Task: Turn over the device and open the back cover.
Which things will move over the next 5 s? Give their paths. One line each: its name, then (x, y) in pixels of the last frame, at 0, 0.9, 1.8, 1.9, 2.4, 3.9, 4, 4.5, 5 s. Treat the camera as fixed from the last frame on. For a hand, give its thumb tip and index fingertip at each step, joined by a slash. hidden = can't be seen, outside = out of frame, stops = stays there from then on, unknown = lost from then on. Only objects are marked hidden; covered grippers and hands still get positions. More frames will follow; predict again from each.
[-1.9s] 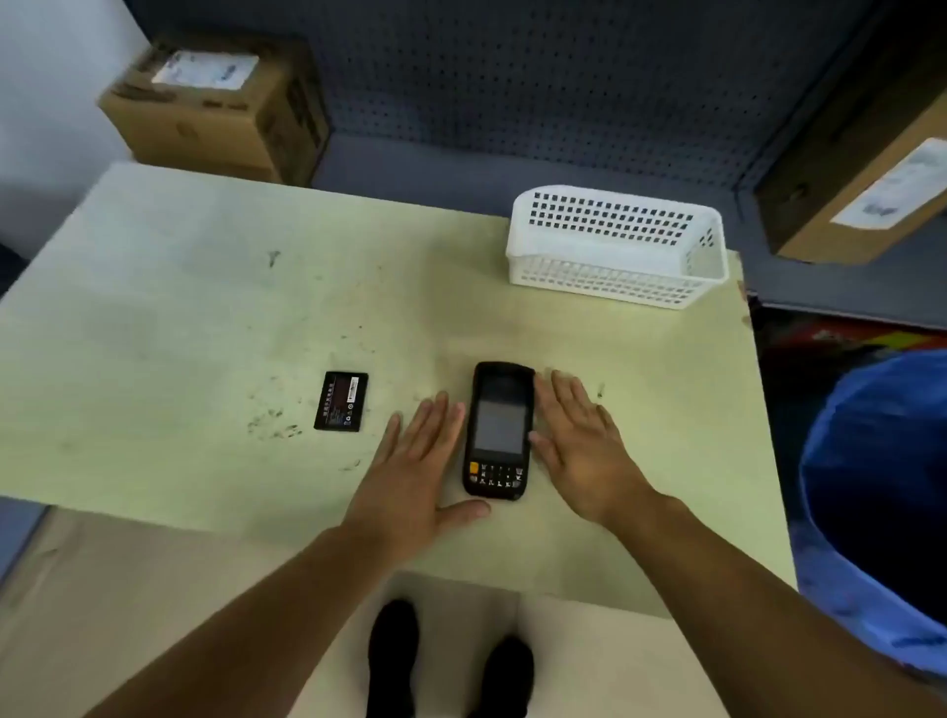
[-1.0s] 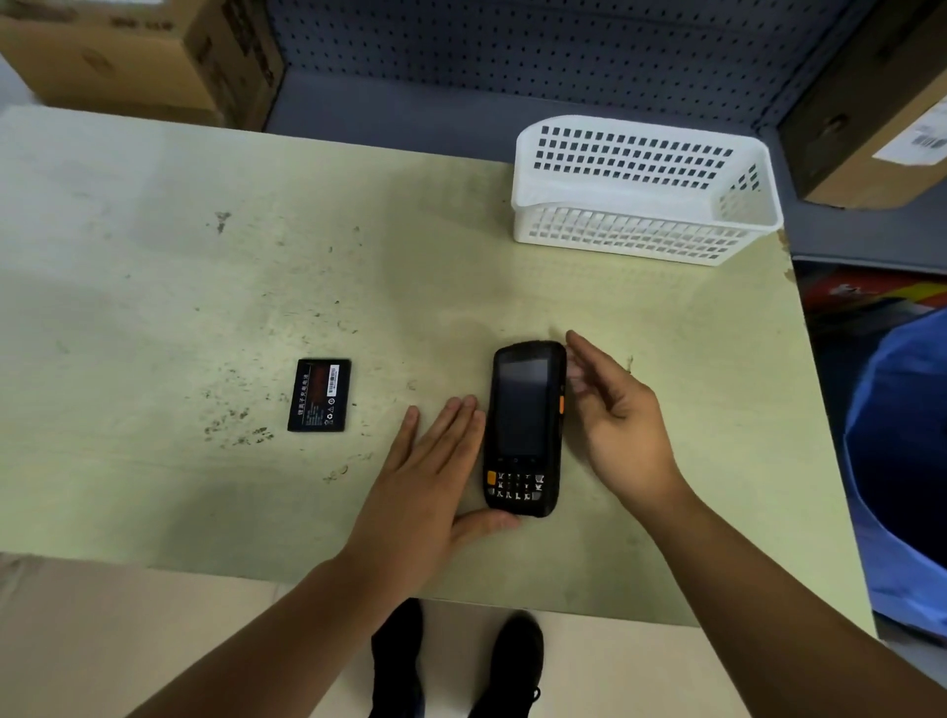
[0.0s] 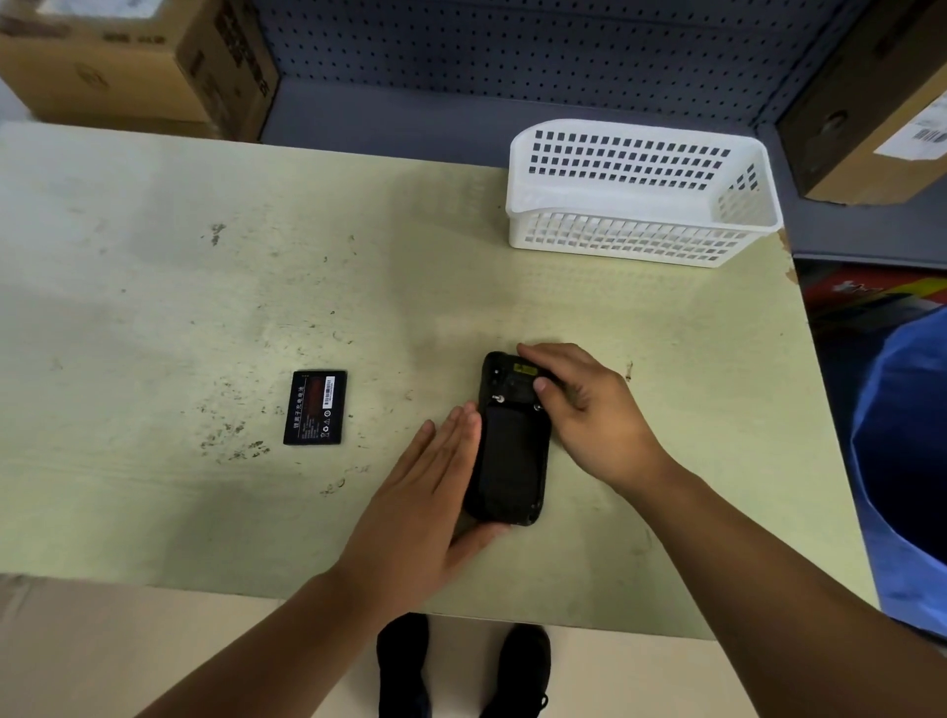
black back cover: (507, 465) (512, 464) (512, 461) (512, 461) (512, 461) (508, 461) (509, 462) (533, 439) (667, 497)
left hand: (508, 517)/(471, 415) (521, 535)/(475, 420) (493, 392)/(502, 339) (494, 389)/(497, 342) (497, 386)/(495, 349) (524, 522)/(478, 395) (523, 522)/(478, 395) (543, 486)/(508, 375) (634, 509)/(661, 493)
right hand: (540, 381)/(516, 351) (538, 383)/(523, 340) (546, 398)/(540, 350) (545, 395)/(540, 353) (541, 391)/(540, 355) (528, 422)/(512, 398) (529, 426)/(513, 391) (576, 430)/(569, 401) (707, 489)/(688, 460)

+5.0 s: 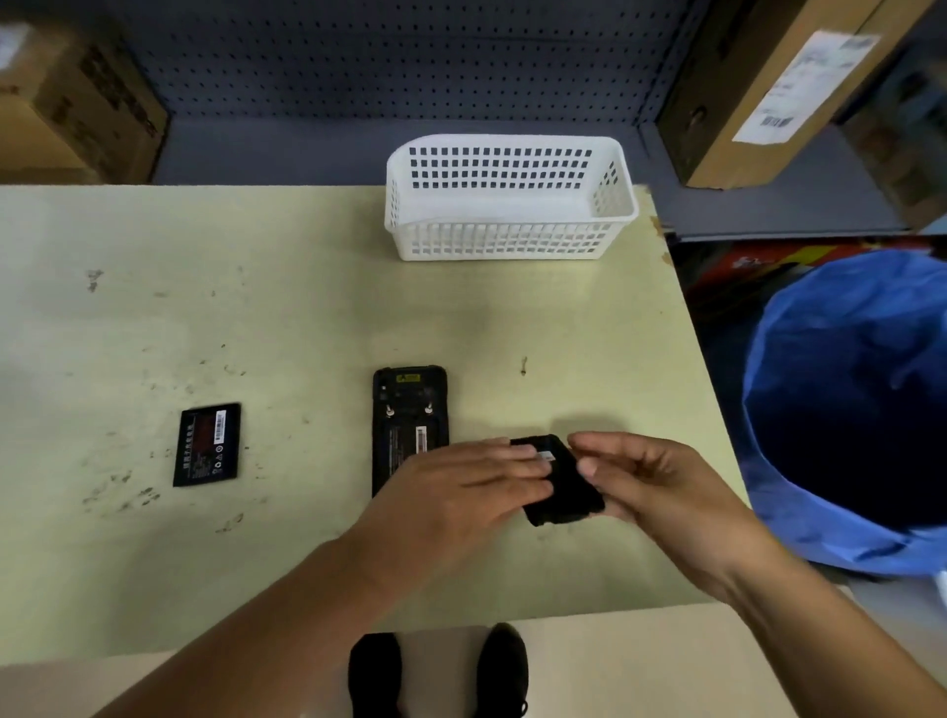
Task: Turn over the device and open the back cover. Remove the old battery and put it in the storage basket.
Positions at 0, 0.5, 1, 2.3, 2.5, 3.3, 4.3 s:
black rectangular battery: (410, 447) (410, 447) (410, 447) (410, 447) (410, 447) (398, 454) (496, 179)
left hand: (522, 496)/(546, 477) (510, 528)/(544, 500) (524, 499)/(546, 459) (389, 492)/(371, 414) (390, 496)/(372, 411) (383, 503)/(366, 420) (476, 190)/(483, 161)
right hand: (583, 466)/(569, 441) (592, 478)/(578, 444) (597, 449)/(602, 414) (415, 488)/(440, 427) (420, 489)/(441, 436) (408, 486)/(413, 426) (527, 170)/(508, 166)

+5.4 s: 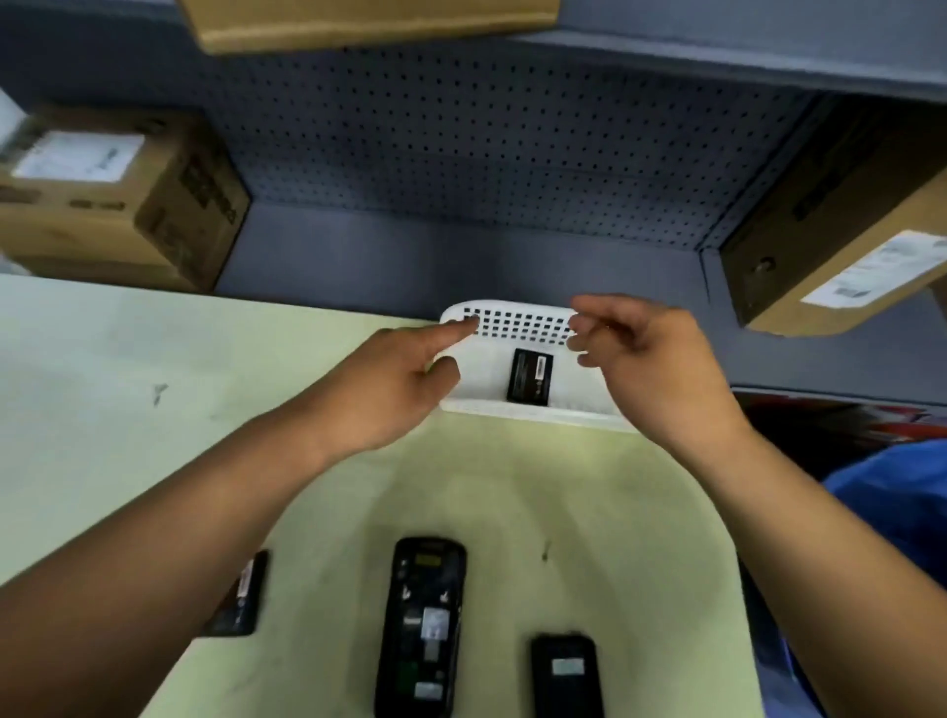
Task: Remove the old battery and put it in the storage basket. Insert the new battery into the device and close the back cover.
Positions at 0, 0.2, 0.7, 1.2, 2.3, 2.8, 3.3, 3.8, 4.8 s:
black rectangular battery: (238, 597) (238, 597) (238, 597) (229, 595) (223, 646) (305, 635) (417, 668) (415, 665) (417, 655)
left hand: (439, 372)/(464, 325) (288, 506)/(294, 434) (203, 669)/(182, 553) (211, 642)/(202, 560) (168, 677)/(165, 649) outside/(270, 601) outside/(390, 634) outside/(384, 639) (394, 714)/(396, 638)
right hand: (569, 339)/(550, 322) (414, 491)/(400, 455) (253, 639)/(263, 580) (238, 630)/(256, 575) (236, 665)/(227, 641) (323, 667)/(329, 628) (430, 699)/(438, 654) outside/(429, 659) (422, 713)/(427, 645)

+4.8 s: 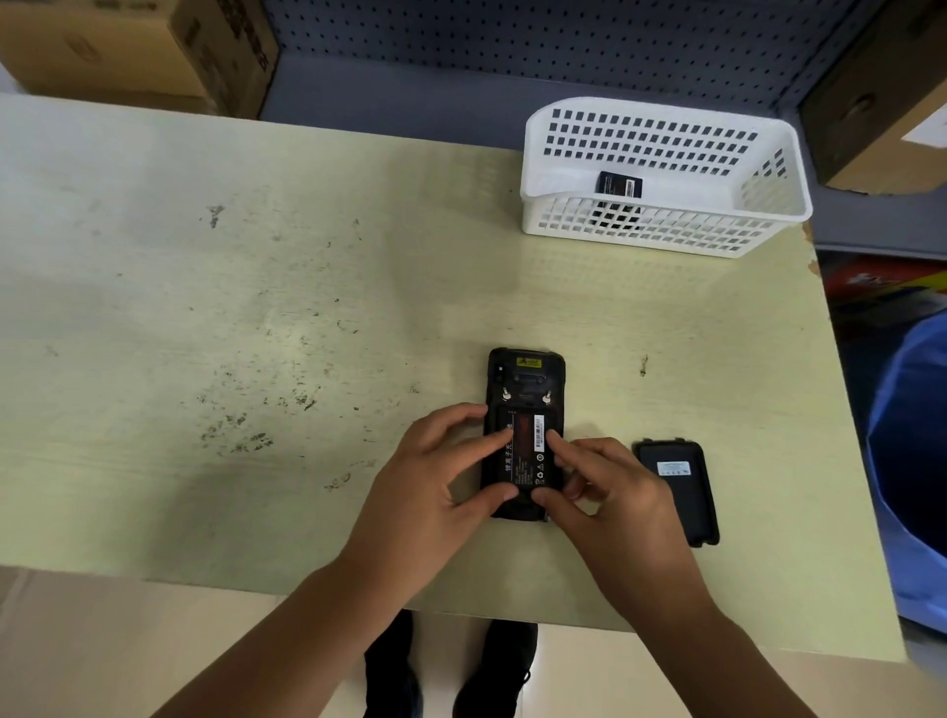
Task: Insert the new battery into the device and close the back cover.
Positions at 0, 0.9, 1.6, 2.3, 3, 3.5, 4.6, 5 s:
black back cover: (679, 490) (679, 490) (677, 496) (689, 401) (531, 427) (530, 431) (524, 452) (523, 455)
left hand: (512, 491)/(509, 423) (508, 474)/(509, 425) (668, 559)/(640, 448) (646, 403)/(632, 377) (513, 456)/(499, 387) (503, 455)/(495, 386) (503, 475)/(497, 407) (504, 474)/(496, 393)
right hand: (537, 495)/(542, 429) (551, 475)/(551, 435) (722, 500)/(709, 471) (729, 429)/(739, 414) (567, 449)/(570, 410) (559, 448)/(563, 386) (554, 467)/(556, 401) (554, 463)/(555, 402)

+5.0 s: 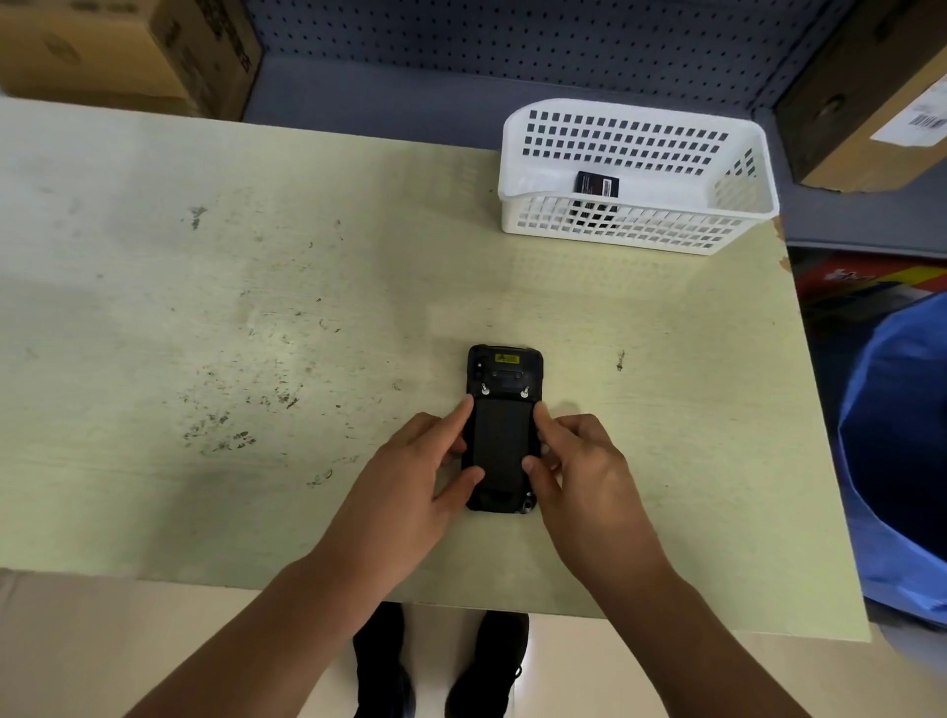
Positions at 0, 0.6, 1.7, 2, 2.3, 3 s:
left hand: (482, 467)/(473, 388) (479, 456)/(478, 391) (487, 412)/(485, 383) (485, 413)/(480, 390) (485, 410)/(477, 391) (484, 480)/(485, 417)
right hand: (532, 456)/(532, 397) (530, 457)/(523, 400) (534, 423)/(526, 387) (534, 425)/(530, 394) (536, 424)/(530, 395) (521, 480)/(515, 423)

